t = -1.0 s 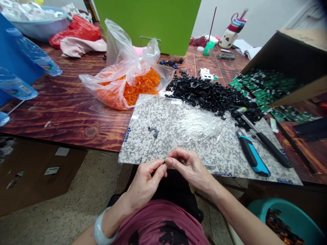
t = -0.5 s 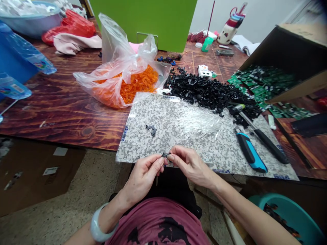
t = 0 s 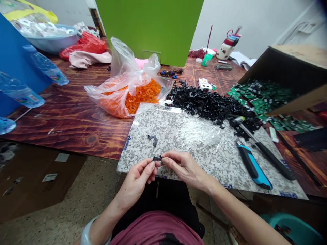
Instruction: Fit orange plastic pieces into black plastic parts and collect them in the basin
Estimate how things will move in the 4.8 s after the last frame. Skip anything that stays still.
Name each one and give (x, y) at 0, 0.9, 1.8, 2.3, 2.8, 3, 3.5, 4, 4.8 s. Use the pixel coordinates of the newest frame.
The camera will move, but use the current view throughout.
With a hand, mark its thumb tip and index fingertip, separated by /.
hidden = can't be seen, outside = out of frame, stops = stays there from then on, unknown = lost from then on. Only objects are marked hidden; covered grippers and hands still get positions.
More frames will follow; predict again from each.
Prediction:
small curved black plastic part: (157, 159) (135, 151) (131, 147) (135, 151) (137, 153) (139, 153) (146, 158) (150, 162) (153, 167)
small orange plastic piece: hidden hidden (142, 105) (156, 125) (157, 128) (156, 139) (147, 162) (152, 164) (154, 171)
left hand: (157, 163)/(160, 169) (132, 154)/(140, 157) (127, 152)/(136, 152) (132, 157)/(141, 156) (134, 159)/(143, 158) (137, 160)/(145, 158) (143, 165)/(152, 167) (148, 170)/(152, 176) (151, 174)/(154, 185)
right hand: (164, 160)/(161, 166) (133, 107)/(136, 107) (144, 106)/(143, 105) (159, 123)/(157, 124) (160, 126)/(161, 127) (158, 138)/(157, 138) (154, 160)/(152, 159) (156, 165)/(156, 165) (156, 173)/(154, 169)

